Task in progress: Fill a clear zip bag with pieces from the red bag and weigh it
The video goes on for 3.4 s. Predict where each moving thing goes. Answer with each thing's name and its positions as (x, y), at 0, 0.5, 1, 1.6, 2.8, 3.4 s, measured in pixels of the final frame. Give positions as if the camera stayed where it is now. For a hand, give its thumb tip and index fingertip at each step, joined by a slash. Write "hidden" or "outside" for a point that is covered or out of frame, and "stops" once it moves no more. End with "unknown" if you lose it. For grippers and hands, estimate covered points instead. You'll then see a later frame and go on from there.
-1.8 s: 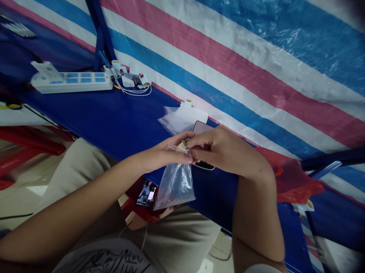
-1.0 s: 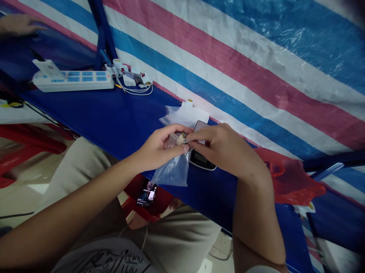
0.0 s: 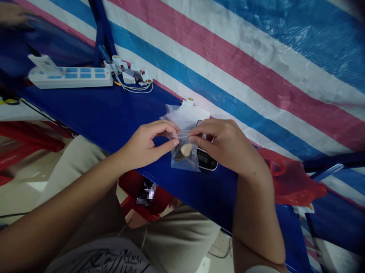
clear zip bag: (185, 151) (177, 148) (175, 151) (175, 145) (172, 134) (177, 134)
beige and brown piece: (184, 152) (177, 160) (176, 162) (177, 157) (174, 140) hidden
left hand: (180, 145)/(176, 140) (174, 153)/(195, 126) (179, 151)/(197, 136) (186, 150)/(195, 126) (177, 121)/(179, 111) (176, 142)/(183, 126)
right hand: (193, 137)/(188, 142) (188, 142)/(185, 146) (184, 146)/(183, 142) (209, 113)/(211, 122) (224, 123)/(222, 136) (222, 123)/(219, 135)

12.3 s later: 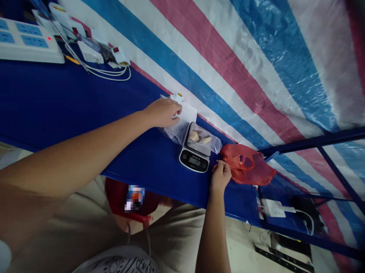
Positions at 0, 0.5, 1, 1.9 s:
left hand: (178, 117)/(177, 116) (191, 111)/(174, 115) (189, 117)/(182, 120) (184, 116)/(188, 118)
right hand: (220, 160)/(217, 162) (219, 160)/(223, 170) (224, 161)/(221, 169) (234, 164)/(238, 163)

